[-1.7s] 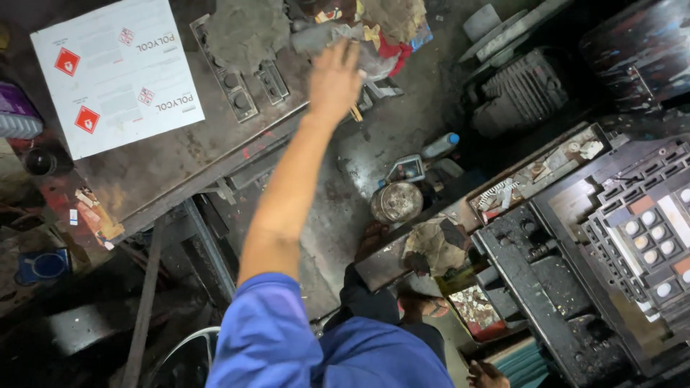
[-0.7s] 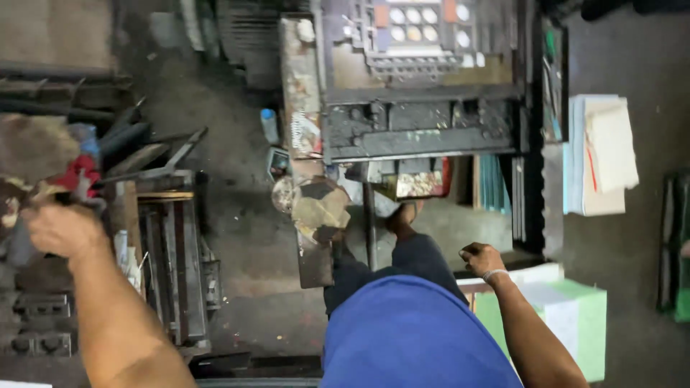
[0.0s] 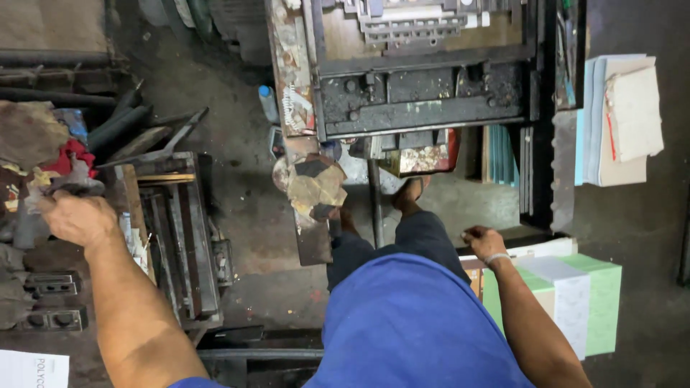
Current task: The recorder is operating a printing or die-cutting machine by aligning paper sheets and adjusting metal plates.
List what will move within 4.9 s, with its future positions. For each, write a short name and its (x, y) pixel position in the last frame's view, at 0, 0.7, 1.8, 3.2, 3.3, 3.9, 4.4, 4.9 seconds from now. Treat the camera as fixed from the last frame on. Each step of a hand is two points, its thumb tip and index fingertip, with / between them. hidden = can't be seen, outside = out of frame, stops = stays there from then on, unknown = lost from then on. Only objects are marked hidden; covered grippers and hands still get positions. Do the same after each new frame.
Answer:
small metal quoin key: (65, 192) (72, 183) (365, 34) (358, 16) (362, 16) (337, 214) (323, 276) (289, 331)
left hand: (75, 207)/(66, 200) (95, 183)/(56, 172) (378, 41)/(374, 33) (365, 21)/(362, 7) (369, 21)/(365, 6) (344, 215)/(335, 206) (332, 276)/(322, 270) (296, 329)/(285, 323)
right hand: (464, 236)/(467, 233) (463, 233)/(465, 236) (509, 235)/(507, 240) (504, 202)/(502, 203) (503, 198)/(501, 200) (509, 168)/(506, 170) (496, 190)/(497, 186) (453, 226)/(454, 223)

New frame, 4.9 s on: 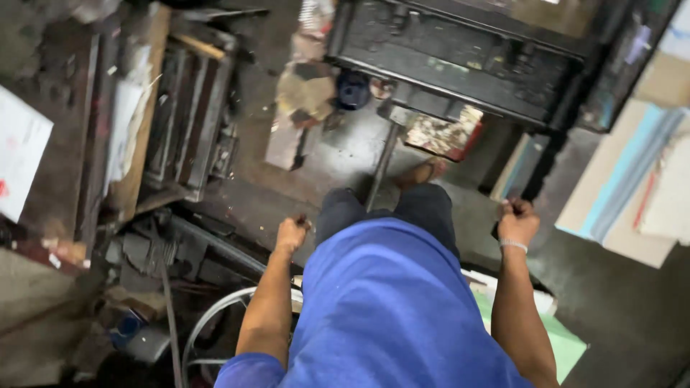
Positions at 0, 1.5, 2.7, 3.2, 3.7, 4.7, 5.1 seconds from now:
tan and brown patchwork rag: (305, 93) outside (234, 49) stops
small metal quoin key: (303, 222) (242, 188) hidden hidden hidden hidden hidden
left hand: (309, 222)/(303, 214) (246, 185)/(247, 187) (7, 22)/outside outside outside outside outside
right hand: (506, 198)/(509, 196) outside (262, 124)/(274, 115) (129, 23)/(138, 16) outside outside outside

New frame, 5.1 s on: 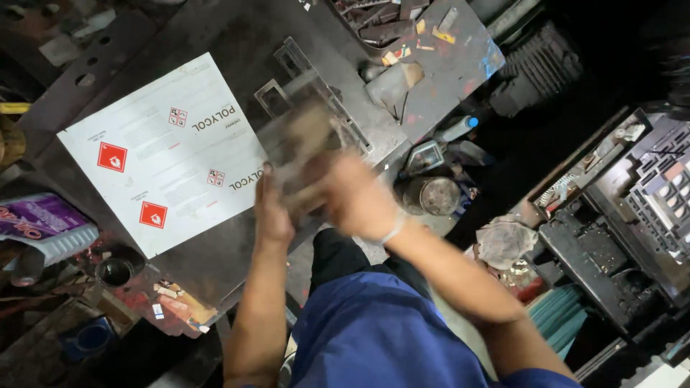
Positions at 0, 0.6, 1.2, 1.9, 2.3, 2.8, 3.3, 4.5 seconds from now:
white POLYCOL label sheet: (172, 153) (172, 153) (172, 153) (172, 153) (172, 153) (172, 153) (161, 128) (100, 122)
dark gray rag: (282, 156) (275, 159) (314, 178) (378, 170) (336, 190) (286, 220) (275, 223) (240, 194)
bunch of tan, gray and red rags: (307, 151) (290, 201) (315, 220) (366, 199) (340, 232) (306, 249) (300, 245) (239, 234)
left hand: (277, 171)/(280, 152) (280, 191)/(265, 168) (313, 208)/(304, 184) (239, 215)/(228, 204) (150, 196)/(98, 194) (158, 196)/(94, 199) (155, 200)/(92, 204) (104, 225)/(105, 210)
right hand: (338, 203)/(336, 169) (436, 77)/(435, 69) (427, 120)/(434, 116) (379, 205)/(387, 167) (348, 226)/(365, 193) (305, 252)/(306, 238) (296, 255)/(296, 242) (284, 250)/(293, 205)

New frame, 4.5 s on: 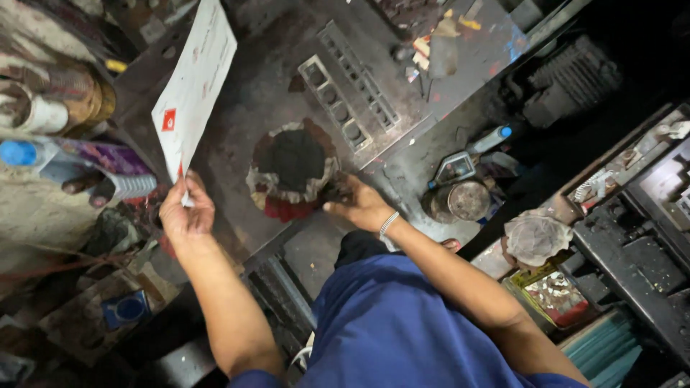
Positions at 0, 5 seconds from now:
white POLYCOL label sheet: (195, 86) (271, 120)
left hand: (182, 179)/(184, 169) (243, 202)/(250, 207)
right hand: (328, 210)/(337, 175) (527, 321)/(522, 320)

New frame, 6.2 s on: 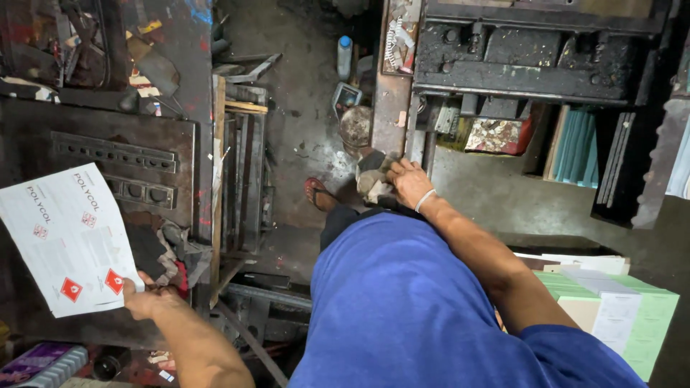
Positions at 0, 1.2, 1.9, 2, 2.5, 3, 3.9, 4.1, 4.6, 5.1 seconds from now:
white POLYCOL label sheet: (67, 239) (70, 279) (83, 252) (81, 253) (84, 249) (84, 253) (85, 255) (84, 255) (62, 248) (83, 236)
tan and brown patchwork rag: (377, 179) (356, 218) (367, 193) (367, 192) (369, 192) (369, 192) (371, 193) (371, 192) (375, 189) (375, 185)
left hand: (125, 280)/(131, 278) (132, 187)/(136, 186) (116, 294)/(114, 292) (114, 296)/(113, 294) (116, 291)/(114, 291) (116, 294)/(114, 294) (116, 296)/(115, 296) (116, 296)/(115, 296) (94, 293)/(96, 287) (123, 281)/(123, 278)
right hand: (396, 189)/(392, 180) (373, 243)/(359, 220) (365, 217)/(357, 193) (366, 217)/(358, 193) (366, 219)/(356, 195) (364, 220)/(355, 195) (364, 219)/(355, 197) (365, 219)/(355, 196) (365, 216)/(358, 192) (366, 212)/(358, 187)

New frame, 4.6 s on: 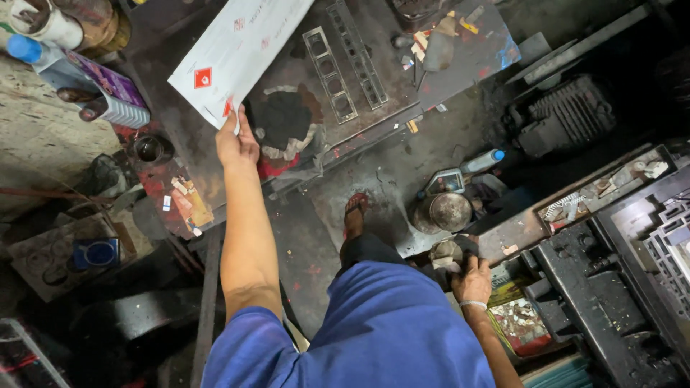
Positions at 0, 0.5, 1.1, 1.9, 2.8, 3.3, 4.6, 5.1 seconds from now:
white POLYCOL label sheet: (239, 52) (257, 61) (238, 84) (272, 99) stops
tan and brown patchwork rag: (453, 257) (453, 253) (450, 248) (518, 244) (546, 249) stops
left hand: (230, 111)/(231, 107) (253, 125)/(248, 121) (242, 146)/(224, 151) (441, 111)/(445, 92) (431, 98)/(426, 93) (432, 107)/(433, 98) (406, 121)/(390, 81) (430, 134)/(418, 93)
right hand: (454, 273)/(468, 255) (456, 271)/(470, 251) (456, 267)/(467, 249) (514, 273)/(522, 258) (531, 296)/(537, 290) (491, 355)/(493, 353) (515, 356)/(515, 354) outside

